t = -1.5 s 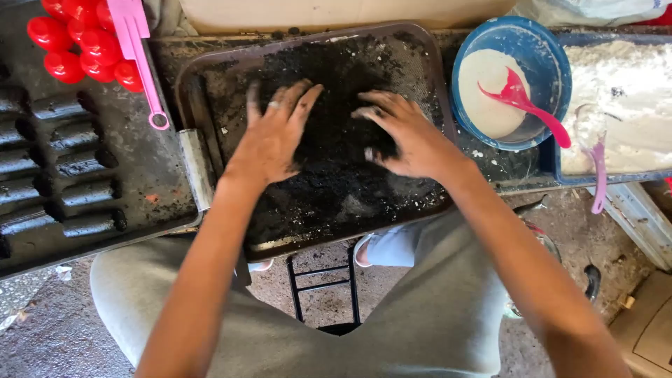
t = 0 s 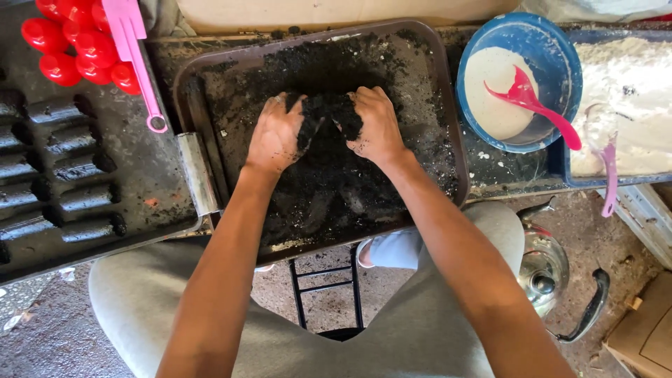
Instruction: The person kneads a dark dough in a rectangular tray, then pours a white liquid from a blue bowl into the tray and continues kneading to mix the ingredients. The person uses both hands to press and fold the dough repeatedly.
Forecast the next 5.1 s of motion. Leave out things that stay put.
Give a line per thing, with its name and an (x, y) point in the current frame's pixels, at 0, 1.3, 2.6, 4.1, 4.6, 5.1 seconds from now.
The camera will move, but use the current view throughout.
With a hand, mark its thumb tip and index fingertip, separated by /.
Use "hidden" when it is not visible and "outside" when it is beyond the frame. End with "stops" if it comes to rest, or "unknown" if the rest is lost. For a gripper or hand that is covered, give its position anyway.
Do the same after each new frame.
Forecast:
dark crumbly dough: (328, 131) (322, 146) (318, 147) (319, 146) (323, 136) (322, 143)
left hand: (309, 129)/(303, 99) (321, 115)/(320, 89) (288, 136)/(236, 105) (285, 93)/(286, 73) (314, 86)/(299, 58) (304, 89)/(281, 58)
right hand: (335, 136)/(351, 120) (329, 124)/(321, 107) (340, 115)/(334, 101) (308, 96)/(300, 84) (337, 120)/(330, 94) (343, 118)/(337, 96)

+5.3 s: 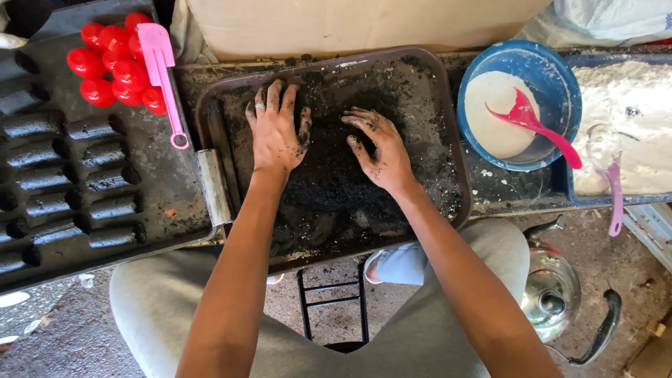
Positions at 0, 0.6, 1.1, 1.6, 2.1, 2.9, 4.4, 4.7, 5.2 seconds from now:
dark crumbly dough: (329, 163) (325, 164) (324, 163) (324, 166) (324, 164) (341, 161) (345, 161) (343, 151) (345, 151)
left hand: (307, 111)/(294, 89) (300, 120)/(292, 91) (301, 118)/(297, 104) (296, 115)/(290, 90) (305, 121)/(296, 106) (320, 143)/(309, 126) (327, 176)/(336, 106) (344, 176)/(338, 121) (336, 148)/(336, 119)
right hand: (350, 135)/(342, 117) (318, 104)/(307, 80) (315, 104)/(307, 86) (322, 118)/(312, 107) (348, 136)/(333, 120) (363, 137)/(365, 104) (359, 126)/(349, 110) (355, 119)/(347, 102) (355, 121)/(349, 113)

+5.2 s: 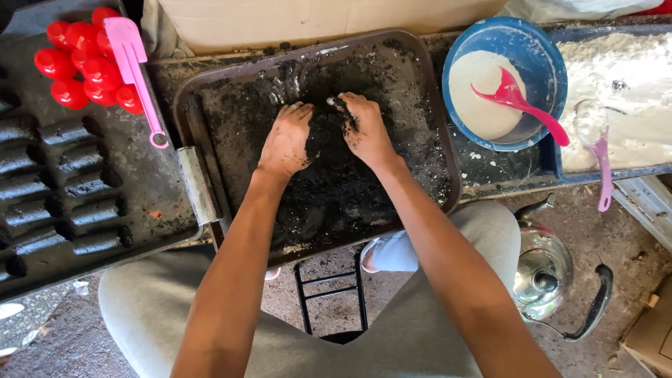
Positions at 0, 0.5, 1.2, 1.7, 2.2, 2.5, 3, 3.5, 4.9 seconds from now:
dark crumbly dough: (328, 142) (324, 151) (321, 141) (324, 142) (328, 146) (328, 150) (324, 140) (326, 144) (336, 161)
left hand: (318, 139)/(317, 109) (311, 203)/(301, 111) (295, 166)/(300, 116) (313, 130)/(308, 113) (299, 152)/(311, 110) (315, 172)/(297, 108) (319, 173)/(305, 113) (319, 140)/(318, 128) (296, 160)/(285, 153)
right hand: (334, 110)/(327, 103) (349, 184)/(350, 106) (336, 164)/(336, 110) (333, 142)/(343, 145) (361, 147)/(334, 104) (355, 164)/(346, 111) (315, 159)/(323, 108) (324, 139)/(325, 132) (359, 165)/(357, 160)

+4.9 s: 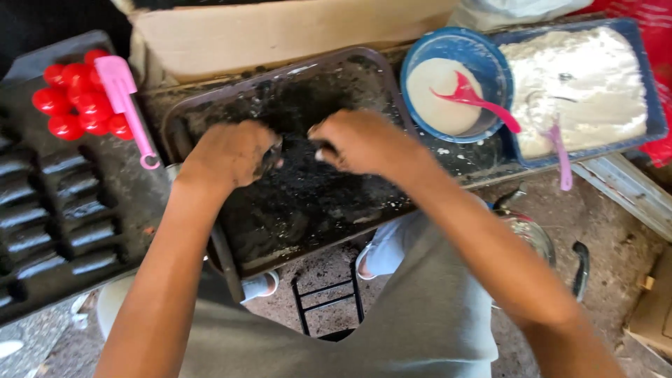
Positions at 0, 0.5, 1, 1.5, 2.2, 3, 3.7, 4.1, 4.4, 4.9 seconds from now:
blue plastic bowl: (457, 85) (457, 85) (457, 85) (457, 85) (465, 90) (331, 79) (274, 100) (270, 98) (263, 102) (263, 101)
hot pink plastic ladle: (479, 102) (479, 102) (479, 102) (481, 103) (488, 108) (379, 82) (334, 69) (333, 73) (318, 76) (284, 88)
left hand: (275, 161)/(265, 156) (288, 170)/(288, 126) (308, 147)/(293, 120) (307, 142)/(288, 118) (398, 110)/(401, 90) (289, 67)/(270, 71) (193, 116)/(203, 93) (208, 97)/(195, 91) (192, 101)/(186, 90) (185, 104)/(193, 84)
right hand: (330, 159)/(329, 156) (332, 156)/(337, 160) (350, 139)/(354, 137) (491, 122)/(520, 95) (502, 122)/(504, 121) (405, 108)/(417, 94) (341, 84)/(353, 80) (340, 109)/(347, 101) (318, 105)/(322, 108) (282, 115)/(276, 108)

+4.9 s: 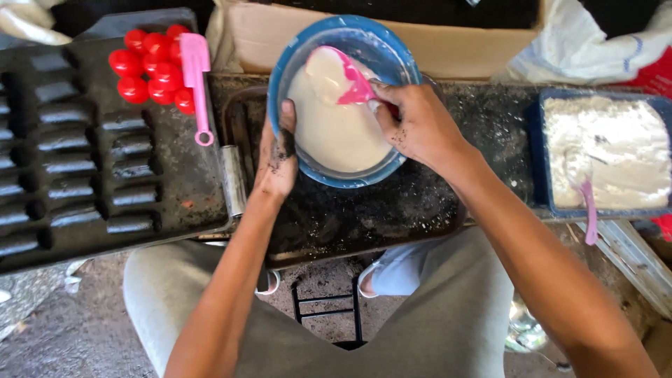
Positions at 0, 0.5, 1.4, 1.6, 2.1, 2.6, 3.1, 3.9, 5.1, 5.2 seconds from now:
blue plastic bowl: (345, 101) (345, 88) (333, 88) (331, 89) (338, 78) (346, 78) (339, 92) (330, 70) (348, 55) (349, 56)
hot pink plastic ladle: (369, 93) (364, 121) (388, 87) (378, 88) (351, 110) (401, 52) (347, 93) (410, 58) (427, 59) (427, 60)
left hand: (301, 87)/(295, 72) (282, 85)/(289, 66) (287, 81)/(267, 62) (284, 79)/(266, 61) (284, 70)/(277, 47) (290, 81)/(300, 57) (271, 84)/(289, 69) (265, 74)/(267, 43) (287, 54)/(277, 10) (288, 55)/(274, 10)
right hand: (375, 117)/(367, 109) (378, 129)/(357, 114) (396, 107)/(393, 106) (391, 106)/(385, 107) (371, 121)/(369, 125) (440, 100)/(418, 106) (357, 100)/(350, 95) (426, 76)/(432, 84) (439, 76)/(447, 82) (440, 76)/(444, 81)

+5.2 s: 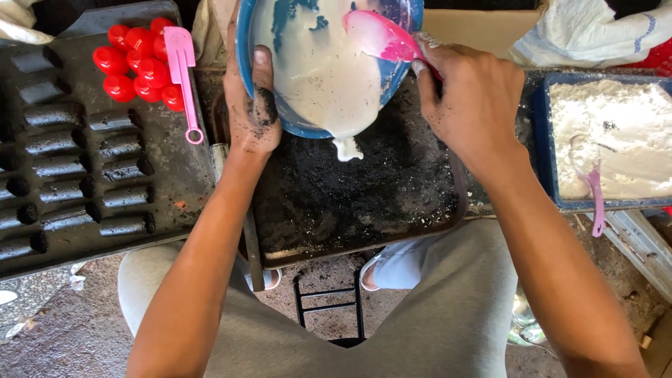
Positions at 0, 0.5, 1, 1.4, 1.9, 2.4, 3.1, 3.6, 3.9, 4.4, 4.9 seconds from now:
dark crumbly dough: (334, 170) (334, 170) (334, 170) (334, 170) (334, 170) (334, 170) (367, 166) (369, 160) (374, 161) (380, 163) (370, 161)
blue plastic bowl: (330, 49) (330, 53) (339, 54) (351, 65) (348, 58) (388, 76) (458, 90) (522, 94) (525, 106) (522, 118) (529, 114)
hot pink plastic ladle: (413, 50) (414, 59) (421, 63) (430, 66) (438, 45) (455, 86) (512, 112) (564, 124) (566, 133) (566, 147) (571, 142)
left hand: (261, 53)/(245, 4) (263, 64)/(253, 15) (274, 65)/(264, 18) (286, 53)/(297, 37) (276, 55)/(292, 45) (318, 70)/(329, 54) (350, 154)/(298, 127) (375, 152)/(351, 114) (375, 152)/(354, 113) (386, 155)/(371, 116) (373, 159)/(358, 107)
right hand: (428, 67)/(432, 72) (429, 70)/(423, 69) (433, 77)/(433, 75) (435, 69)/(432, 46) (496, 74)/(462, 39) (437, 89)/(421, 89) (501, 107)/(484, 102) (556, 119)/(535, 120) (557, 128)/(534, 131) (538, 129)/(540, 149) (414, 185)/(423, 128)

